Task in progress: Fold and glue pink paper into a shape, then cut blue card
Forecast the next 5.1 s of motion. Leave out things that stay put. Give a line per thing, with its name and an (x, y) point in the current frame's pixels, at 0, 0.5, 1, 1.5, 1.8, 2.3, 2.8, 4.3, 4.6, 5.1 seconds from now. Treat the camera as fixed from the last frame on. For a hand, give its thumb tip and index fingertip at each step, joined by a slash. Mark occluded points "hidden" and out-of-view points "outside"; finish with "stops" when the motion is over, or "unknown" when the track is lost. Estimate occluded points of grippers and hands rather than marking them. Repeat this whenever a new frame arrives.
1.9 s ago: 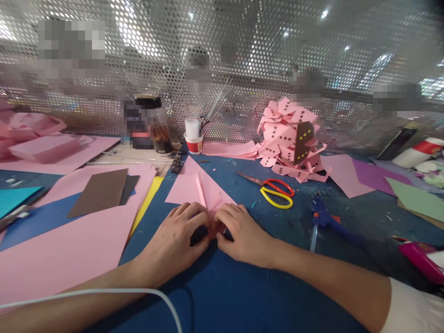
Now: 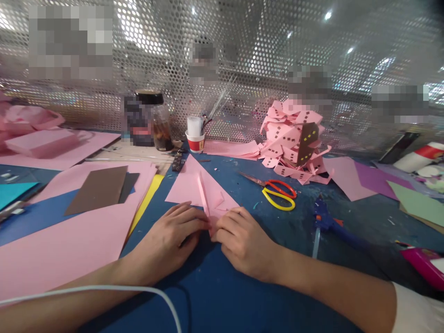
right hand: (221, 240)/(214, 241) (221, 239)/(212, 238) (223, 236)/(212, 235) (223, 234)/(213, 233) (223, 232)/(211, 229) (221, 240)/(212, 240) (222, 240)/(215, 243) (223, 236)/(216, 239) (223, 233)/(211, 230) (221, 243)/(214, 244)

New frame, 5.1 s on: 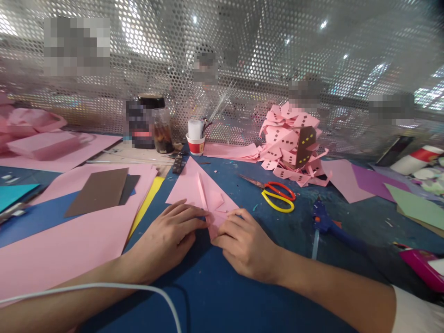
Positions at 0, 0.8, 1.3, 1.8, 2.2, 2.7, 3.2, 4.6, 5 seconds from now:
left hand: (191, 227)/(211, 227) (190, 228)/(210, 228) (190, 228)/(210, 227) (190, 227)/(211, 229) (190, 227)/(211, 228) (193, 226)/(211, 226) (194, 222)/(205, 212) (201, 230)/(207, 236) (196, 232)/(205, 232)
right hand: (220, 245)/(214, 245) (221, 246)/(216, 248) (223, 241)/(221, 244) (231, 236)/(234, 245) (232, 233)/(234, 241) (237, 218)/(226, 214) (229, 217)/(222, 205) (231, 219)/(220, 215) (239, 205)/(234, 196)

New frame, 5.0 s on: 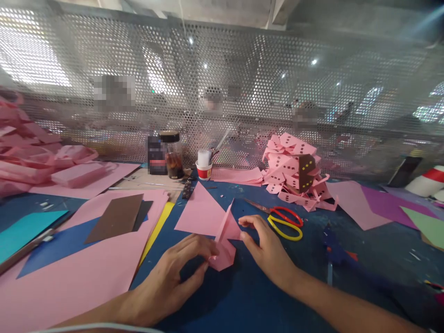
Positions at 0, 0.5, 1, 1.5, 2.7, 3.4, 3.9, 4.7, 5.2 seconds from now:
folded pink paper shape: (224, 240) (228, 250) (227, 256) (224, 257) (217, 238) (224, 235) (225, 241) stops
left hand: (204, 261)/(213, 262) (202, 275)/(219, 274) (200, 278)/(215, 279) (200, 256)/(203, 263) (207, 232)/(203, 231) (201, 236)/(204, 223) (208, 265)/(229, 261) (211, 268)/(228, 266) (212, 268)/(227, 269)
right hand: (245, 232)/(241, 223) (246, 221)/(242, 209) (247, 228)/(236, 215) (244, 235)/(230, 226) (242, 239)/(238, 237) (240, 242)/(227, 239) (236, 251)/(226, 244) (236, 264)/(234, 261) (232, 274)/(235, 267)

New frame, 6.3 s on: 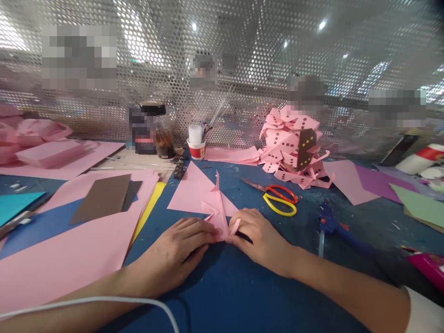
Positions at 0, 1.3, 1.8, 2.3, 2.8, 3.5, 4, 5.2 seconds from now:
left hand: (206, 243)/(222, 243) (206, 243)/(222, 242) (205, 243)/(222, 242) (206, 246)/(223, 242) (207, 251)/(224, 249) (209, 257)/(228, 252) stops
right hand: (226, 238)/(231, 239) (224, 229)/(233, 233) (222, 228)/(233, 231) (223, 228)/(232, 232) (222, 228)/(233, 231) (224, 229)/(233, 231) (225, 227)/(233, 231) (228, 226)/(231, 228)

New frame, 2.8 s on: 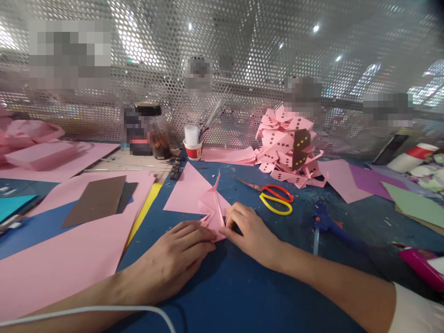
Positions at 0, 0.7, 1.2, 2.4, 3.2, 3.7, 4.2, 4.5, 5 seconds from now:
left hand: (204, 251)/(220, 249) (206, 257)/(224, 251) (206, 256)/(224, 250) (205, 257)/(225, 250) (208, 259)/(225, 250) stops
right hand: (218, 228)/(230, 231) (220, 229)/(230, 231) (221, 227)/(229, 231) (225, 226)/(228, 228) (231, 231)/(225, 227) (229, 230)/(223, 227) (227, 230)/(222, 228) stops

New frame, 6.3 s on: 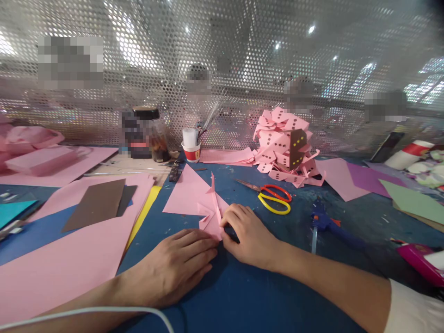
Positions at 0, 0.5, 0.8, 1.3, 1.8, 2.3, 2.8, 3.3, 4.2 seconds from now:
left hand: (207, 263)/(222, 253) (209, 263)/(223, 250) (208, 264)/(223, 250) (209, 263)/(223, 249) (209, 263)/(223, 251) (209, 263)/(224, 250) (210, 262)/(225, 248) (212, 268)/(229, 244) (214, 270)/(230, 243)
right hand: (226, 232)/(222, 230) (225, 226)/(223, 229) (225, 227)/(221, 226) (225, 226)/(220, 222) (225, 226)/(221, 225) (224, 225)/(219, 220) stops

